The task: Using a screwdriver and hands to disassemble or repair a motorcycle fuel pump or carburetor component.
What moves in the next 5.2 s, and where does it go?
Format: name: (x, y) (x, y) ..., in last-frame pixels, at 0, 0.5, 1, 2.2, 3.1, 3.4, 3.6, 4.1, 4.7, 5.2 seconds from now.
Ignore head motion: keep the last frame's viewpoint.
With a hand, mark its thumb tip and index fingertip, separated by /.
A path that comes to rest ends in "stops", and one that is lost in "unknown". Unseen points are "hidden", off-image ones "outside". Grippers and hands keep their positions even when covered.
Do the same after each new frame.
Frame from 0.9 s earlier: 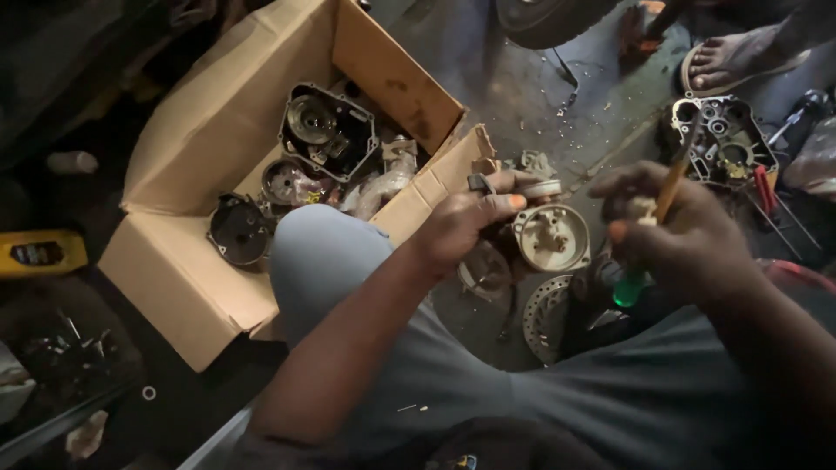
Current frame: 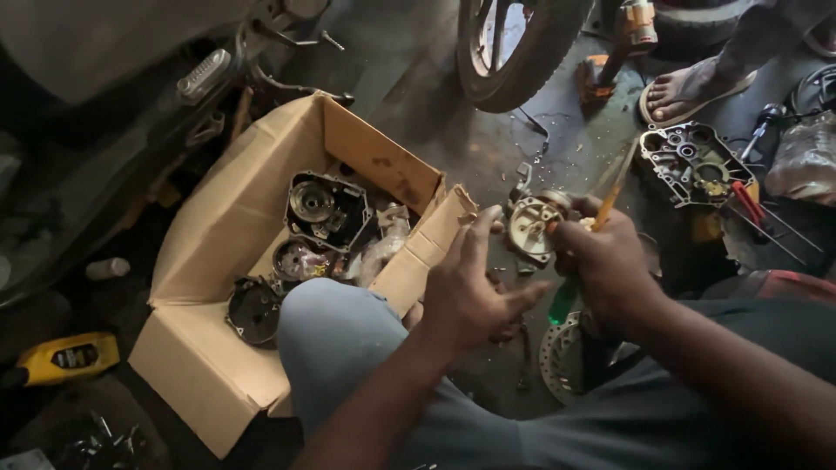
metal carburetor body: (537, 227) (489, 225) (494, 236) (487, 251) (462, 225) (472, 236) (483, 248) (491, 262) (492, 235) (444, 192)
cream plastic carburetor float: (584, 227) (556, 241) (537, 226) (498, 235) (490, 227) (495, 228) (495, 236) (503, 254) (498, 227) (451, 182)
yellow screwdriver with green handle: (597, 226) (580, 229) (598, 229) (562, 232) (548, 214) (556, 219) (556, 231) (561, 237) (591, 223) (479, 414)
left hand: (545, 286)/(489, 207) (514, 250)/(472, 194) (517, 267)/(482, 200) (515, 267)/(496, 217) (471, 199)/(486, 205) unknown
right hand: (557, 232)/(551, 218) (545, 227)/(534, 204) (555, 216)/(543, 204) (516, 226)/(519, 227) (504, 221)/(509, 223) (507, 220)/(509, 220) (508, 236)/(507, 232) (516, 246)/(521, 245) (542, 220)/(557, 233) (472, 435)/(439, 416)

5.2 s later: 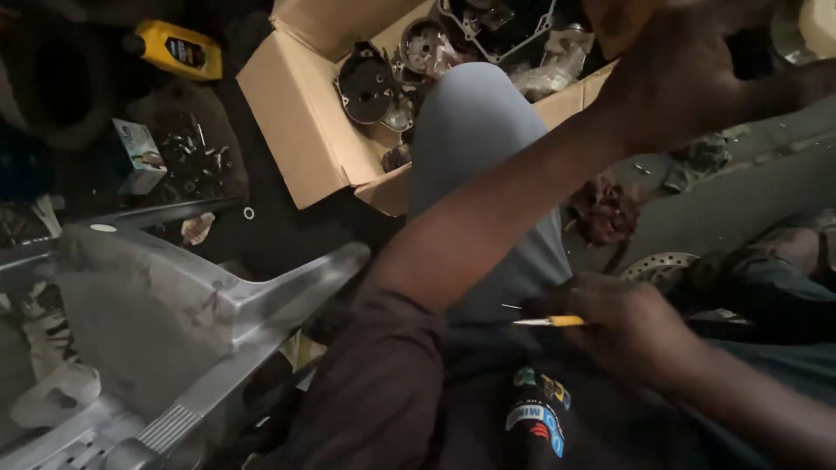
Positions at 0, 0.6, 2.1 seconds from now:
metal carburetor body: (789, 37) (821, 41) (801, 188)
cream plastic carburetor float: (820, 23) outside (820, 187)
yellow screwdriver with green handle: (594, 321) (546, 313) outside
small thin metal pin: (511, 307) hidden outside
left hand: (823, 94)/(827, 12) (835, 119)/outside (784, 231)/outside
right hand: (571, 335)/(547, 300) (522, 328)/(520, 292) outside

